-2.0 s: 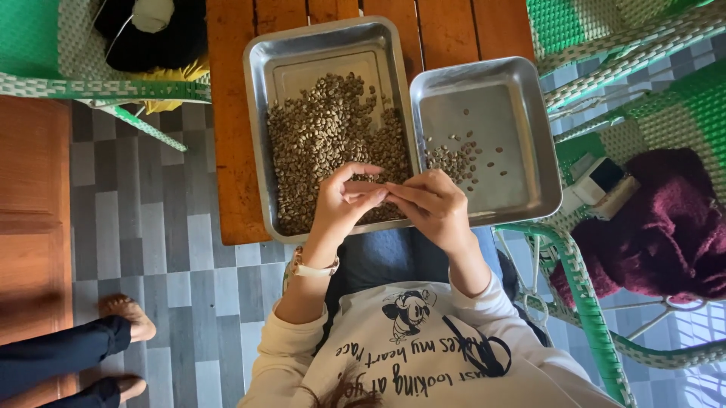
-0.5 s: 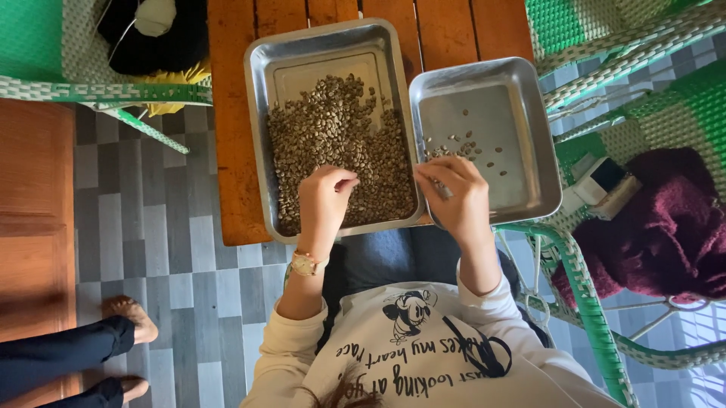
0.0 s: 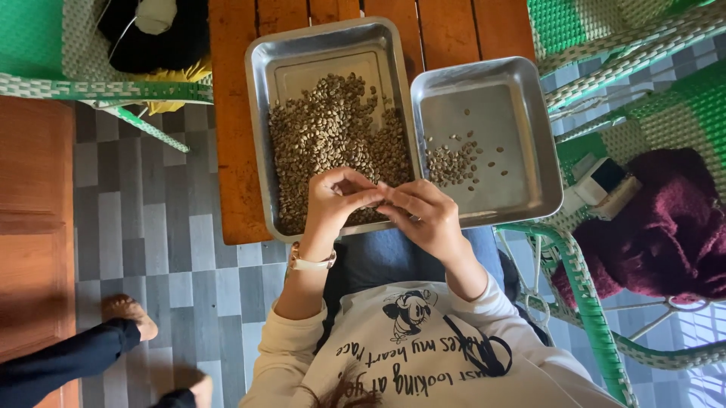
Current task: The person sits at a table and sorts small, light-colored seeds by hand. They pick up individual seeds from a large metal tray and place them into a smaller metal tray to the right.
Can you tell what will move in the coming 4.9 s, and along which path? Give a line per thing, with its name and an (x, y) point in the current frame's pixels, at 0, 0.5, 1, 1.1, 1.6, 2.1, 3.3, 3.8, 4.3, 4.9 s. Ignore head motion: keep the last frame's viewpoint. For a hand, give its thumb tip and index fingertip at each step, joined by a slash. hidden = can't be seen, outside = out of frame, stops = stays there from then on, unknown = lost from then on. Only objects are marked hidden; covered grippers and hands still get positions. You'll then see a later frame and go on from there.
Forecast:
small light-colored seed: (380, 189) (382, 211) (401, 186) (421, 173) hidden hidden hidden hidden hidden hidden
small light-colored seed: hidden hidden hidden hidden (355, 181) (374, 181) (430, 165) hidden hidden hidden
small light-colored seed: hidden hidden hidden hidden hidden hidden hidden (356, 181) (371, 178) (385, 197)
left hand: (385, 197)/(372, 185) (387, 217)/(371, 202) (376, 188)/(371, 178) (363, 183)/(356, 171) (352, 181)/(353, 180) (373, 186)/(371, 179) (367, 187)/(362, 165) (353, 183)/(352, 181) (370, 181)/(368, 178) (384, 204)/(386, 195)
right hand: (381, 203)/(382, 186) (377, 217)/(380, 210) (401, 188)/(404, 183) (420, 174)/(423, 172) (448, 162)/(456, 154) (397, 190)/(396, 177) (432, 167)/(429, 164) (449, 164)/(448, 149) (401, 182)/(395, 173) (389, 196)/(384, 195)

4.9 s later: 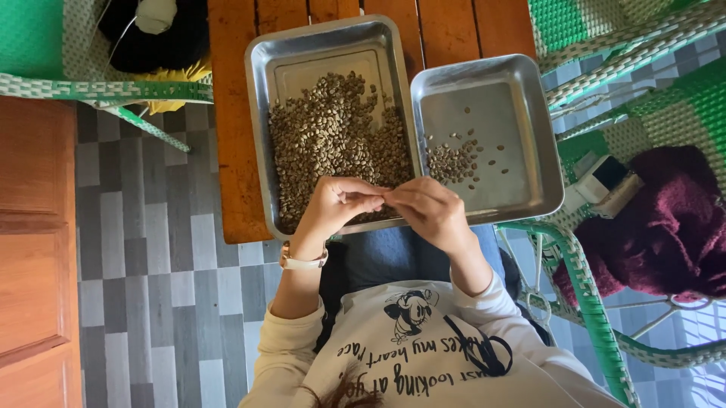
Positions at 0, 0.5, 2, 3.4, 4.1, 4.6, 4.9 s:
small light-colored seed: (385, 196) (446, 155) hidden hidden hidden hidden hidden
small light-colored seed: hidden hidden (354, 184) (384, 193) (450, 154) hidden hidden
left hand: (384, 203)/(386, 194) (375, 192)/(373, 178) (352, 189)/(352, 184) (389, 201)/(381, 192) (355, 190)/(348, 176) (352, 183)/(352, 178) (355, 180)/(352, 177)
right hand: (389, 195)/(384, 194) (446, 161)/(450, 149) (459, 159)/(455, 147) (385, 202)/(389, 193) (454, 157)/(451, 152) (435, 165)/(440, 154) (428, 170)/(427, 159)

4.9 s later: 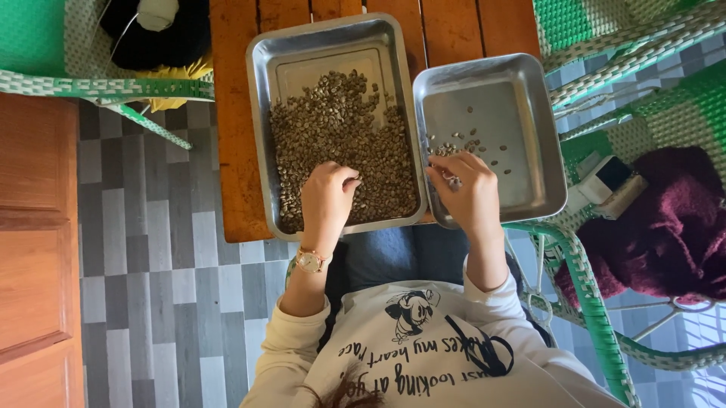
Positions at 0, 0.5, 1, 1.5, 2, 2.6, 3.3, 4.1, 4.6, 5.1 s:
small light-colored seed: (358, 178) (367, 176) (379, 190) (383, 190) (381, 183) (390, 186) (392, 187) hidden hidden hidden
small light-colored seed: hidden hidden hidden hidden hidden hidden hidden hidden (356, 178) (382, 184)
left hand: (357, 179)/(354, 176) (366, 179)/(366, 172) (381, 200)/(378, 188) (382, 198)/(383, 184) (378, 188)/(382, 178) (378, 187)/(377, 179) (389, 192)/(379, 179) (354, 184)/(353, 179) (354, 178)/(352, 177) (385, 192)/(377, 182)
right hand: (430, 170)/(429, 159) (402, 181)/(401, 172) (384, 201)/(382, 188) (387, 194)/(384, 192) (383, 185)/(382, 179) (393, 185)/(396, 180) (399, 190)/(398, 182) (454, 154)/(459, 140) (434, 162)/(440, 139) (386, 197)/(387, 181)

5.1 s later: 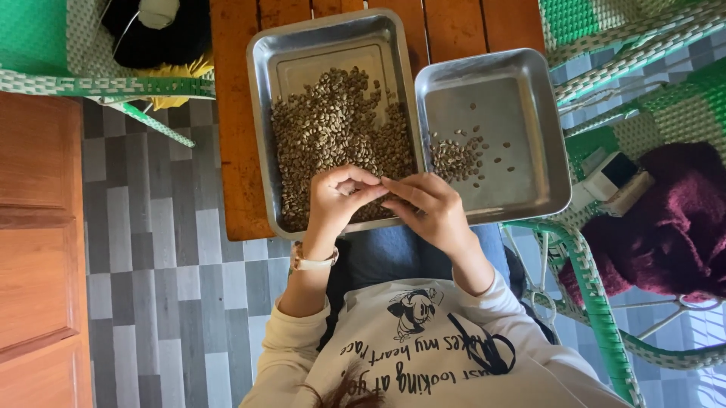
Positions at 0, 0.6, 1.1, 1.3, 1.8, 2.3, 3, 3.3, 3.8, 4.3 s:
small light-colored seed: (382, 182) (391, 199) (399, 184) (439, 162) hidden hidden hidden hidden hidden hidden
small light-colored seed: hidden hidden hidden hidden (356, 176) (361, 169) (391, 179) (396, 176) (398, 177) (408, 180)
left hand: (385, 191)/(377, 181) (393, 206)/(385, 196) (395, 193)/(392, 183) (370, 184)/(366, 172) (352, 179)/(355, 175) (359, 170)/(362, 166) (387, 188)/(391, 178) (392, 187)/(396, 174) stops
right hand: (386, 196)/(387, 180) (390, 203)/(393, 201) (402, 183)/(403, 180) (443, 161)/(442, 160) (436, 159)/(439, 147) (413, 172)/(414, 162) (392, 184)/(391, 174) (397, 178)/(398, 171) (401, 179)/(399, 173) (412, 177)/(413, 178)

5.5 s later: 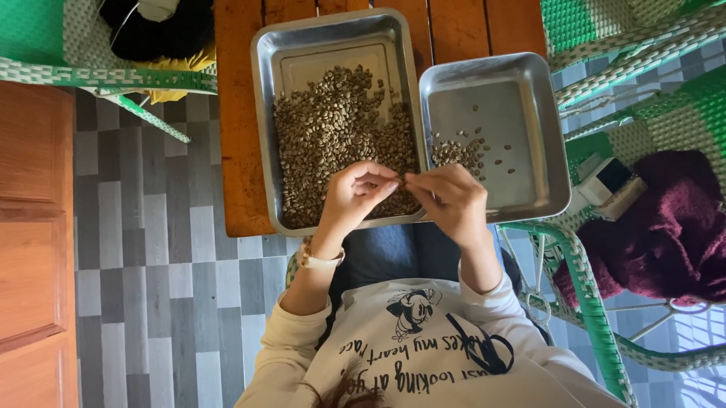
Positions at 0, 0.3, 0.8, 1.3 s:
small light-colored seed: (406, 180) (452, 151) hidden hidden
small light-colored seed: hidden hidden (368, 177) (399, 186)
left hand: (398, 186)/(393, 175) (371, 190)/(365, 175) (362, 182)/(368, 179) (401, 197)/(393, 178)
right hand: (411, 183)/(411, 177) (455, 156)/(452, 148) (432, 168)/(435, 157) (400, 200)/(404, 188)

